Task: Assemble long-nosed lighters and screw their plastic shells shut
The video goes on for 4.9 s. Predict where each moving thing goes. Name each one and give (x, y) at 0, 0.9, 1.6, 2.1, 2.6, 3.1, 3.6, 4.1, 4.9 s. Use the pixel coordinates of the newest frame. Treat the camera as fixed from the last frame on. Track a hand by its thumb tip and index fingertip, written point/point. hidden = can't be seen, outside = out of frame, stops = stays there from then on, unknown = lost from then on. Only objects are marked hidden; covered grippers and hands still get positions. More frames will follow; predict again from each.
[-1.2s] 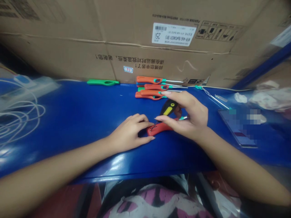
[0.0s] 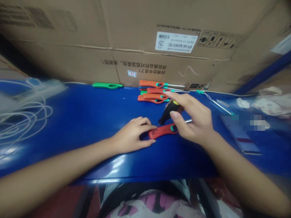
black and yellow screwdriver: (168, 112) (166, 113) (164, 117) (171, 116) (164, 115) (171, 115) (166, 112) (164, 117) (169, 116)
right hand: (168, 115)/(163, 96) (169, 115)/(160, 95) (169, 118)/(158, 102) (167, 116)/(166, 103) (172, 115)/(160, 100) (165, 117)/(165, 110) (170, 110)/(162, 91) (167, 119)/(158, 105) (162, 118)/(164, 108)

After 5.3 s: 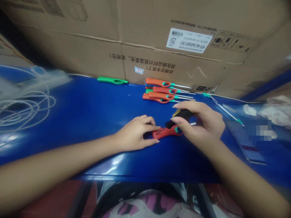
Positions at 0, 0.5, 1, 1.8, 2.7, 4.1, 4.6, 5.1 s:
black and yellow screwdriver: (178, 116) (174, 114) (179, 114) (179, 116) (179, 119) (208, 107) (211, 109) (214, 111)
orange long-nosed lighter: (170, 131) (171, 130) (171, 130) (170, 131) (165, 132) (161, 125) (160, 98) (162, 96)
left hand: (159, 142)/(161, 132) (159, 142)/(160, 132) (158, 141)/(159, 133) (159, 140)/(160, 132) (158, 139)/(159, 134) (150, 125)/(152, 120) (149, 102)/(147, 96) (156, 87)/(154, 83)
right hand: (173, 117)/(172, 106) (182, 111)/(169, 99) (176, 116)/(171, 96) (180, 117)/(167, 103) (172, 123)/(164, 111) (207, 115)/(203, 110) (197, 104)/(197, 99) (189, 109)/(189, 111)

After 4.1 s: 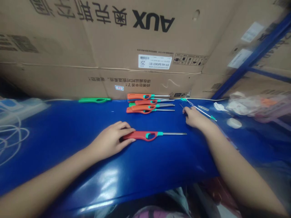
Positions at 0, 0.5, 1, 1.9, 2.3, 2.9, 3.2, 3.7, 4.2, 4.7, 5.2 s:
orange long-nosed lighter: (146, 136) (140, 111) (144, 108) stops
green lighter shell half: (95, 100) (95, 100) (95, 100) (95, 100) (98, 101) (120, 133) (142, 147) (141, 137) (144, 128) (142, 133) (143, 132)
green lighter shell half: hidden hidden hidden hidden hidden hidden hidden hidden (145, 136) (145, 148) (144, 145)
left hand: (135, 139)/(137, 132) (130, 117)/(129, 111) (137, 101)/(136, 97) (119, 93)/(117, 93) (100, 105)/(98, 106) (121, 137)/(119, 139) (147, 152)/(145, 150) (140, 143)/(142, 134) (138, 138)/(139, 130) (138, 136)/(140, 130) (130, 142)/(143, 137)
right hand: (187, 117)/(183, 113) (175, 110)/(175, 106) (170, 115)/(171, 117) (171, 118)/(173, 118) (170, 118)/(172, 119) (160, 125)/(159, 125) (152, 151)/(151, 152) (152, 145)/(156, 142) (156, 125)/(157, 129) (152, 142)/(160, 143) (153, 139)/(152, 137)

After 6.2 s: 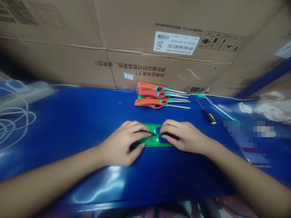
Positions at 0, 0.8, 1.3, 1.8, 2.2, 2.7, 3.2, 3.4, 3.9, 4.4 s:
green lighter shell half: (151, 128) (153, 127) (152, 127) (149, 125) (144, 123) (140, 121) stops
green lighter shell half: (151, 142) (153, 142) (154, 141) (151, 139) (145, 135) (140, 136) stops
metal lighter nozzle with wires: (222, 111) (222, 111) (217, 106) (214, 101) (211, 96) (168, 126) (164, 131) (164, 133) (163, 136) (164, 136)
left hand: (143, 145)/(154, 137) (148, 148)/(152, 139) (148, 147)/(149, 139) (148, 146)/(150, 136) (140, 141)/(142, 137) (138, 126)/(141, 120) (139, 127)/(140, 123) (138, 130)/(140, 127) (137, 134)/(141, 132) (138, 135)/(142, 134)
right hand: (163, 137)/(161, 135) (164, 132)/(164, 129) (222, 105)/(220, 106) unknown

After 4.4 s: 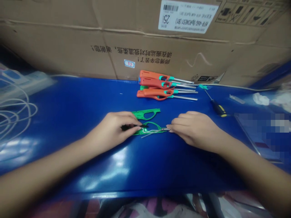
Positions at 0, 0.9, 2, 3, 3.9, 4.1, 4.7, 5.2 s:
green lighter shell half: (143, 131) (144, 129) (145, 129) (147, 132) (149, 133) stops
left hand: (141, 128)/(144, 127) (144, 126)/(148, 125) (142, 131)/(143, 129) (146, 137)/(148, 129) (144, 139)/(149, 131) (144, 139)/(149, 131) (143, 139)/(153, 133) (143, 139)/(153, 135)
right hand: (173, 130)/(170, 131) (162, 141)/(151, 131) (164, 140)/(153, 129) (160, 142)/(151, 128) (161, 140)/(155, 131) (162, 139)/(156, 137) (166, 137)/(170, 138) (164, 137)/(162, 136)

